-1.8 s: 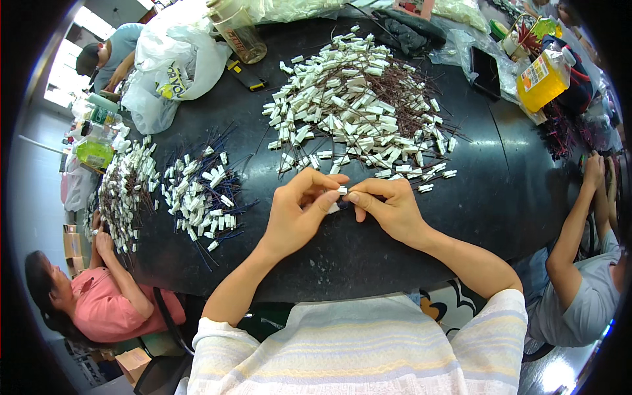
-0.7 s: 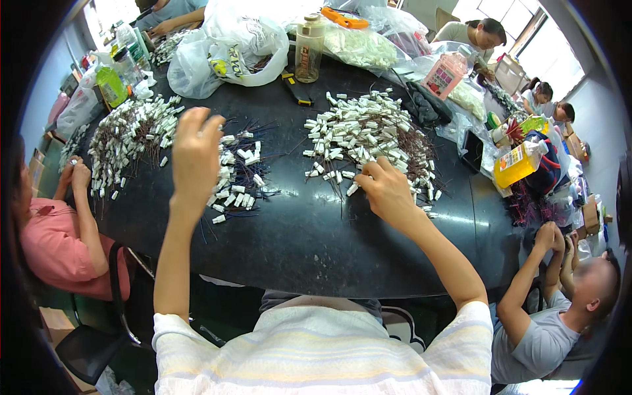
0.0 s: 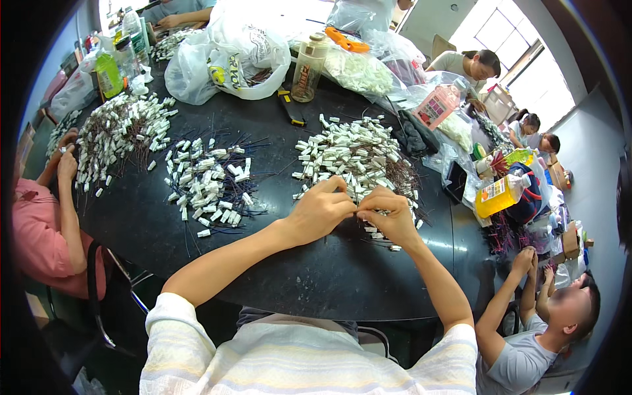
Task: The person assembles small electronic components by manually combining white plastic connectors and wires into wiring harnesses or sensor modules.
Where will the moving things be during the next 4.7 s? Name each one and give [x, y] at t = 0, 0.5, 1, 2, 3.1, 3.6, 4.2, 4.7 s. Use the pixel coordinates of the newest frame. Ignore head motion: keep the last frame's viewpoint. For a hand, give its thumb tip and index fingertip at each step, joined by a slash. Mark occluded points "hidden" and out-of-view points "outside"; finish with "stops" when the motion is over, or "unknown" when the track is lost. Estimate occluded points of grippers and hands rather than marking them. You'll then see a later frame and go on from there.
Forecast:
translucent plastic bag of blue wires: [190, 72] [190, 72] [190, 72] [193, 76] [188, 64] [188, 64] [205, 69] [203, 72]
white plastic bag with yellow and black print: [250, 53] [250, 53] [250, 53] [250, 53] [250, 53] [260, 46] [256, 54] [256, 54]
left hand: [347, 221]/[354, 205] [359, 205]/[356, 176] [298, 193]/[307, 156] [205, 54]/[191, 53] [217, 132]/[220, 118] [247, 64]/[252, 62] [208, 68]/[208, 65] [208, 62]/[207, 59]
right hand: [362, 216]/[364, 213] [361, 144]/[356, 130] [280, 78]/[275, 73] [347, 306]/[335, 294] [351, 296]/[342, 289] [345, 301]/[340, 293] [344, 307]/[339, 296] [343, 300]/[341, 295]

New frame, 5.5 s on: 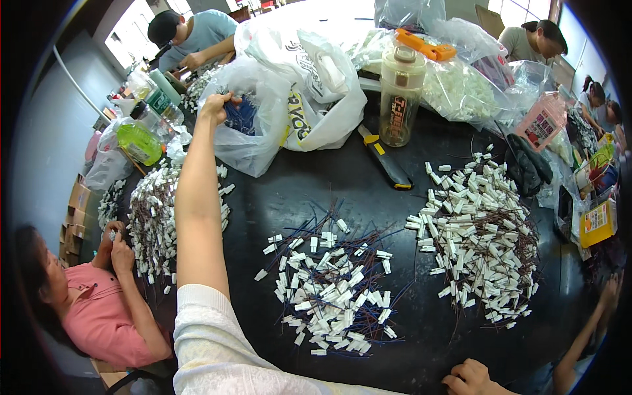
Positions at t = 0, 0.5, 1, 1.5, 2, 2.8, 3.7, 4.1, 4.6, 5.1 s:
bundle of blue wires: [235, 107] [222, 107] [474, 316] [482, 331] [496, 349] [499, 352] [565, 284] [535, 348] [510, 354] [463, 310]
left hand: [230, 91]/[234, 93] [216, 90]/[227, 89] [458, 330]/[486, 270] [489, 333]/[488, 300] [472, 338]/[477, 349] [467, 322]/[459, 347] [469, 362]/[478, 362] [479, 332]/[494, 330] [468, 341]/[484, 336] [394, 285]/[404, 268]
right hand: [451, 383]/[450, 380] [454, 368]/[453, 367] [470, 316]/[453, 316] [512, 302]/[497, 310] [521, 327]/[509, 330] [495, 360]/[482, 364] [556, 289]/[559, 290] [529, 336]/[519, 352] [503, 348]/[491, 355] [464, 309]/[464, 294]

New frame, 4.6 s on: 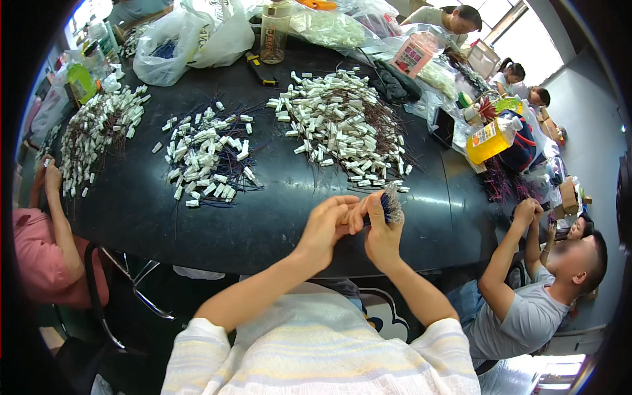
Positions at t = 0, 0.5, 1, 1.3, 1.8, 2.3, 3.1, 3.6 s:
bundle of blue wires: [388, 207] [333, 183] [384, 173] [363, 177] [373, 186] [379, 183] [371, 191] [373, 192]
white connector with wires: hidden hidden hidden hidden [318, 170] [324, 170] [329, 183] [328, 183]
left hand: [340, 204]/[358, 202] [262, 153]/[268, 136] [319, 173]/[332, 155] [325, 167]/[333, 157] [316, 174]/[319, 163] [324, 171]/[332, 160] [328, 186]/[329, 180] [327, 186]/[328, 180]
right hand: [375, 196]/[366, 211] [335, 186]/[329, 164] [367, 177]/[367, 160] [356, 185]/[355, 181] [353, 189]/[356, 188] [360, 184]/[361, 183] [351, 195]/[355, 188] [353, 197]/[354, 191]

